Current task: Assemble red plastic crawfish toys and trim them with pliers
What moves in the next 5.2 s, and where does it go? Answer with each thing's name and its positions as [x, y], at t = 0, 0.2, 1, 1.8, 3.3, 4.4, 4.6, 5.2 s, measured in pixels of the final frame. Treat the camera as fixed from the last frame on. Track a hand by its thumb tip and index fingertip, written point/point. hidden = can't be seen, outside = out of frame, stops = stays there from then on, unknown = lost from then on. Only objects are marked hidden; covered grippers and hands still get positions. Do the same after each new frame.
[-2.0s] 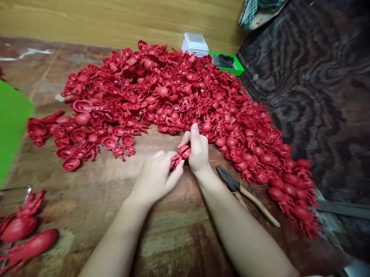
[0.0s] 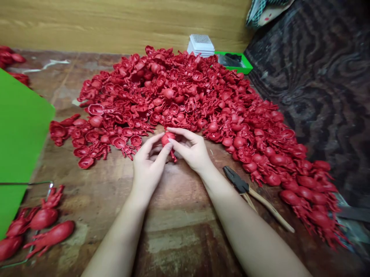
red plastic toy figure: [169, 142] [166, 142] [166, 141] [164, 144] [167, 143] [185, 151] stops
left hand: [173, 144]/[166, 134] [165, 140]/[160, 130] [161, 140]/[159, 128] [161, 141]/[159, 131] [172, 146]/[162, 132] [185, 158]/[185, 153] [187, 162]/[187, 157] [187, 160]/[187, 156]
right hand: [167, 142]/[168, 131] [172, 137]/[173, 130] [169, 139]/[168, 130] [166, 143]/[167, 137] [170, 140]/[162, 132] [209, 123]/[180, 145] [208, 130]/[180, 152] [215, 125]/[183, 145]

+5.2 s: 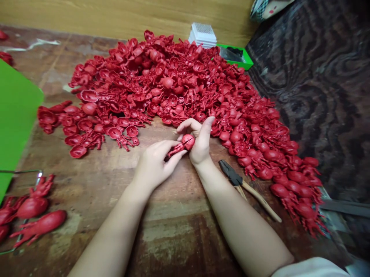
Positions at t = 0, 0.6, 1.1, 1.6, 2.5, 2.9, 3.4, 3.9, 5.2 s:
red plastic toy figure: [183, 145] [183, 149] [186, 148] [166, 137] [159, 139] [156, 141] [165, 134] [163, 134] [158, 138]
left hand: [184, 152]/[183, 148] [184, 156]/[182, 157] [188, 154]/[186, 146] [164, 133]/[162, 130] [175, 140]/[170, 129] [173, 136]/[171, 136] [171, 139]/[170, 128] [154, 135]/[163, 128] [168, 136]/[169, 136]
right hand: [213, 117]/[180, 136] [204, 113]/[186, 143] [216, 116]/[189, 142] [169, 127]/[174, 130] [157, 136]/[155, 142] [156, 134]/[156, 142] [168, 128]/[163, 128] [153, 142]/[157, 137] [182, 126]/[164, 132]

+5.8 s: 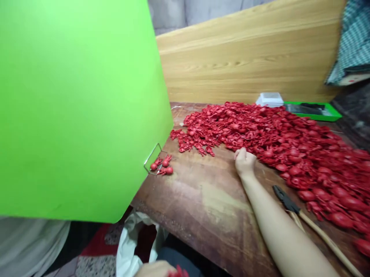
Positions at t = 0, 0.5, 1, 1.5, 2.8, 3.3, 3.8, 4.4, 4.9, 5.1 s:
red plastic toy figure: [179, 272] [134, 250] hidden hidden hidden hidden hidden hidden hidden hidden
red plastic toy figure: hidden hidden hidden [204, 147] [199, 145] hidden hidden [220, 142] stops
right hand: [243, 146]/[235, 160] [211, 156]/[216, 152] [217, 152]/[216, 151] [210, 152]/[208, 151] [201, 146]/[200, 142] unknown

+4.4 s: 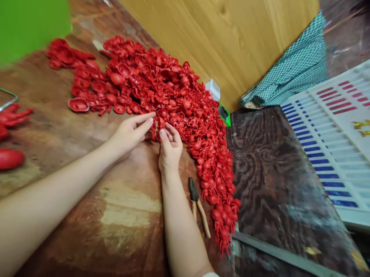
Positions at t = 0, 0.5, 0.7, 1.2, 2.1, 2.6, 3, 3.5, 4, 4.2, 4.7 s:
red plastic toy figure: [157, 128] [158, 131] [160, 130] [161, 130] [161, 133] [161, 134] [160, 134] [161, 135] [160, 132] [166, 136] [168, 137]
left hand: [159, 121]/[160, 117] [159, 122]/[158, 116] [161, 125]/[158, 119] [161, 126]/[160, 118] [162, 128]/[163, 121] [162, 128]/[163, 121] [162, 129]/[163, 122] [163, 130]/[163, 123] [165, 135]/[163, 129] [167, 134]/[167, 131] [170, 141]/[171, 129]
right hand: [163, 133]/[165, 126] [161, 135]/[163, 126] [162, 135]/[164, 126] [164, 134]/[164, 129] [164, 136]/[166, 127] [163, 136]/[165, 128] [162, 136]/[164, 129] [162, 138]/[164, 131] [162, 138]/[164, 131] [161, 138]/[165, 130] [171, 137]/[166, 132]

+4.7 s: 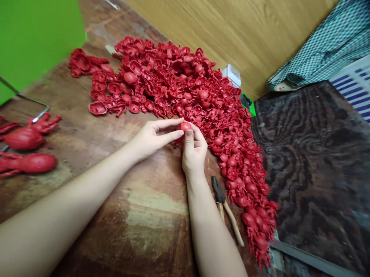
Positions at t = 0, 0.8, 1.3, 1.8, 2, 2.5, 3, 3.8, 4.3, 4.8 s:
red plastic toy figure: [184, 129] [184, 131] [183, 131] [171, 127] [161, 124] [162, 125] [151, 137] [168, 124] [185, 127] [181, 128]
left hand: [187, 133]/[187, 121] [189, 136]/[188, 125] [188, 134]/[186, 126] [176, 115]/[174, 116] [161, 104]/[169, 109] [159, 105]/[171, 109] [148, 89]/[157, 126] [169, 110]/[165, 119] [180, 118]/[171, 120] [188, 131]/[185, 129]
right hand: [188, 129]/[182, 124] [189, 129]/[179, 123] [190, 128]/[180, 122] [201, 133]/[184, 125] [217, 131]/[191, 151] [199, 133]/[183, 156] [195, 132]/[181, 158] [169, 130]/[170, 124] [187, 123]/[178, 121] [179, 127]/[169, 129]

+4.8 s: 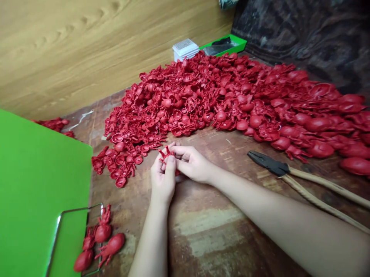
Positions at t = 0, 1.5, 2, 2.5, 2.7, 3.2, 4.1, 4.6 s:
pliers with tan handles: [288, 173] hidden hidden [302, 200] outside hidden hidden hidden
right hand: [160, 165]/[161, 165] [199, 119]/[187, 127] unknown

